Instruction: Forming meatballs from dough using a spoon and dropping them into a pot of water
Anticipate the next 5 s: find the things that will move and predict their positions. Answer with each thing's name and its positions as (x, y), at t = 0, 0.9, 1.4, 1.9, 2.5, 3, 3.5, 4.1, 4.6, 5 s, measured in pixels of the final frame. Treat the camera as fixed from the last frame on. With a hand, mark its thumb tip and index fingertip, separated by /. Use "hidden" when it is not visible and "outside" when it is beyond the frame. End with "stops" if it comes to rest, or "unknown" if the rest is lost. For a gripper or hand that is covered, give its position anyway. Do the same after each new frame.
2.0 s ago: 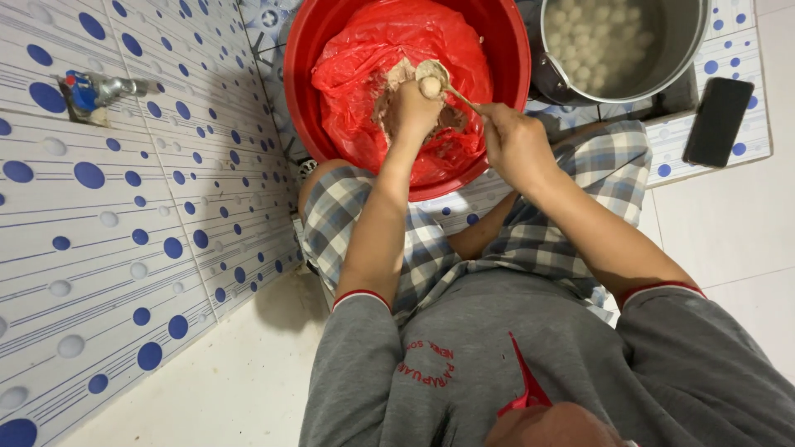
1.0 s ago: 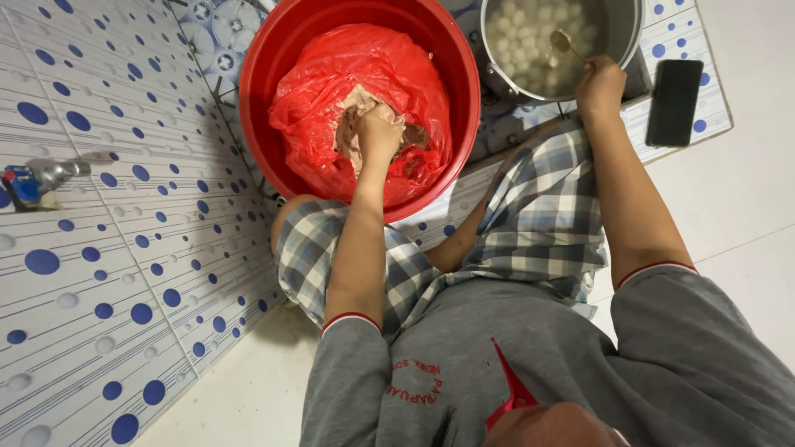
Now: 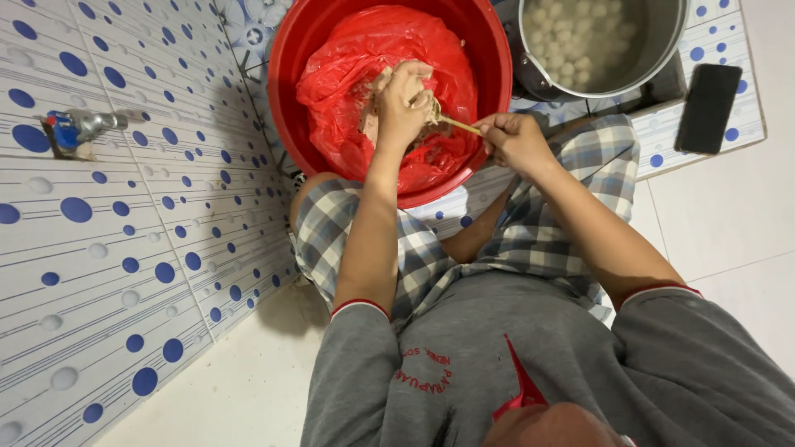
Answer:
gold long-handled spoon: (452, 122) (444, 117) (444, 123) (475, 89) (463, 94) stops
left hand: (420, 98)/(429, 74) (375, 69)/(390, 73) (389, 77)/(406, 82) (428, 95)/(399, 74) (420, 83)/(411, 82) (427, 90)/(411, 86) (426, 94)/(410, 94) (430, 94)/(419, 80) (406, 82)/(410, 90) (426, 93)/(412, 83)
right hand: (481, 125)/(472, 133) (487, 137)/(472, 131) (484, 138)/(464, 124) (511, 119)/(503, 114) (494, 118)/(487, 116) stops

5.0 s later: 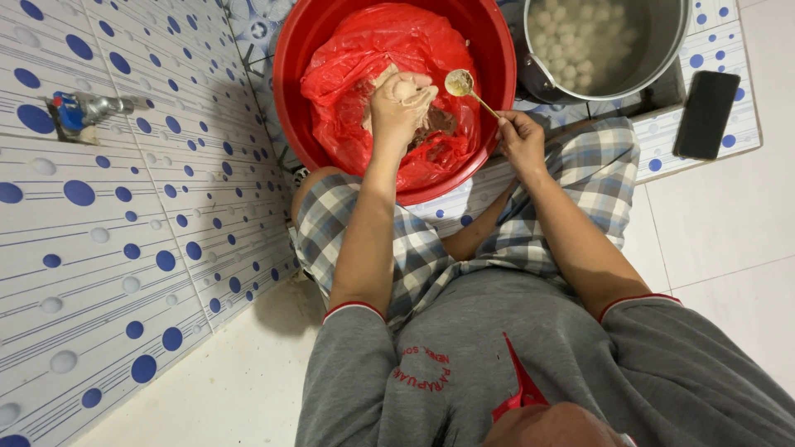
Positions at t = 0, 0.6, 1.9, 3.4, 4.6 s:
gold long-handled spoon: (473, 93) (474, 93) (442, 70) (613, 56) (594, 28)
round beige meatball: (404, 89) hidden (410, 87) (599, 58) hidden
left hand: (436, 92)/(422, 82) (432, 88)/(426, 84) (446, 96)/(432, 103) (423, 112)/(417, 119) (413, 143)/(400, 137)
right hand: (501, 117)/(494, 115) (501, 117)/(494, 114) (488, 109)/(481, 94) (636, 68)/(631, 65) (610, 66)/(604, 61)

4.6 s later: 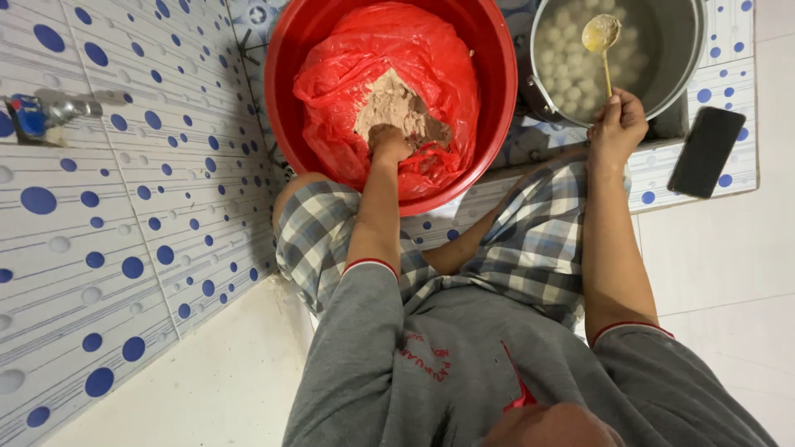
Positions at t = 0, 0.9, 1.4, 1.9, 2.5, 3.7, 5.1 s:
gold long-handled spoon: (605, 53) (603, 57) (539, 93) stops
beige meatball dough: (391, 109) (398, 122) (403, 123) (400, 121) (396, 119) (395, 120) (391, 125)
left hand: (410, 148)/(398, 139) (409, 74)/(395, 71) (418, 99)/(396, 98) (403, 86)/(405, 88) (420, 102)/(400, 105) (423, 110)/(410, 95) (391, 96)/(396, 123)
right hand: (617, 95)/(611, 89) (615, 95)/(609, 87) (562, 129)/(556, 123) stops

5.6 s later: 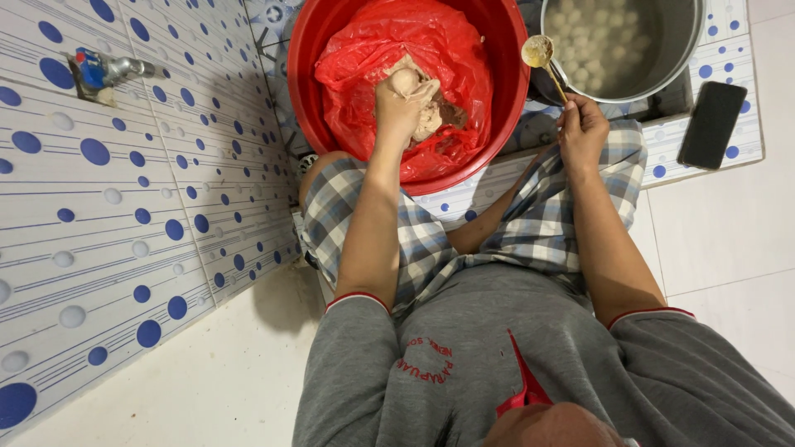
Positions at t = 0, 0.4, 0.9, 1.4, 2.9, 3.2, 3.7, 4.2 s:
gold long-handled spoon: (547, 66) (531, 60) (443, 64) (443, 87) (537, 77) (471, 137) (482, 125) (512, 98)
beige meatball dough: (414, 97) (416, 96) (417, 97) (414, 96) (426, 100) (430, 100) (430, 94) (416, 100)
left hand: (435, 89)/(426, 79) (431, 70)/(429, 87) (446, 89)/(433, 81) (442, 91)/(438, 88) (444, 82)/(430, 71) (441, 68)/(425, 79) (476, 92)/(464, 85) (426, 78)/(404, 87)
right hand: (571, 99)/(562, 97) (561, 93)/(553, 90) (490, 103)/(482, 88) (481, 118)/(469, 104) (574, 107)/(557, 103) (497, 149)/(490, 150) (506, 134)/(496, 135) (544, 117)/(534, 119)

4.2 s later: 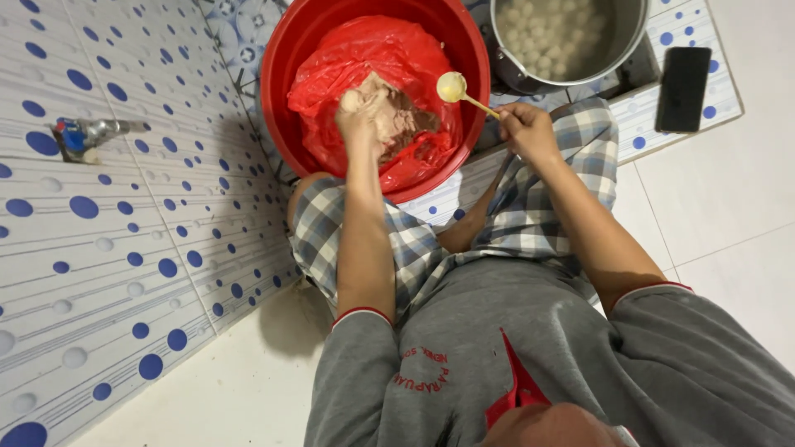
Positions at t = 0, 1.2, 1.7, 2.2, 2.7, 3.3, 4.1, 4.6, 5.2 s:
gold long-handled spoon: (467, 98) (463, 92) (463, 92) (464, 91) (463, 92) (464, 92) (433, 73) (395, 82) (418, 108)
round beige meatball: hidden hidden (368, 100) (368, 97) (367, 96) (372, 99) (376, 97) (377, 93) (394, 100)
left hand: (385, 93)/(365, 104) (364, 87)/(369, 76) (400, 102)/(386, 93) (393, 97)/(388, 87) (398, 98)/(388, 89) (397, 103)/(388, 95) (404, 102)/(395, 85) (408, 99)/(406, 91) (405, 109)/(397, 99)
right hand: (500, 110)/(492, 114) (492, 109)/(484, 108) (494, 109)/(486, 109) (494, 109)/(485, 109) (494, 109)/(485, 108) (493, 109)/(484, 109) (474, 98)/(464, 92) (444, 110)/(431, 98) (459, 116)/(450, 117)

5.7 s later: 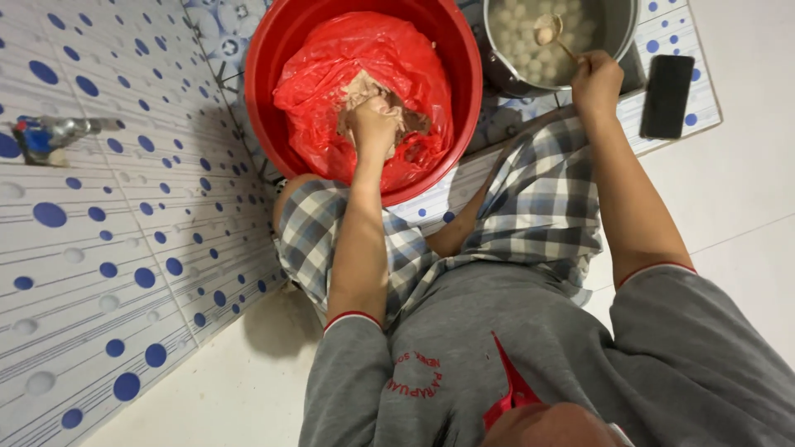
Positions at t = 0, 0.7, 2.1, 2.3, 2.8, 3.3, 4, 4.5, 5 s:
gold long-handled spoon: (559, 41) (565, 28) (538, 48) (537, 60) (571, 4) (565, 35) (557, 40) stops
left hand: (393, 110)/(388, 123) (395, 108)/(381, 122) (385, 102)/(368, 91) (357, 94)/(361, 92) (381, 106)/(367, 94) (377, 91)/(370, 91) (358, 88)/(353, 97) (387, 99)/(374, 90) (389, 98)/(380, 84)
right hand: (584, 58)/(576, 55) (588, 48)/(577, 47) (564, 55)/(561, 56) (560, 65)/(554, 65) (592, 47)/(588, 25) (581, 72)/(579, 55) (579, 68)/(572, 60) stops

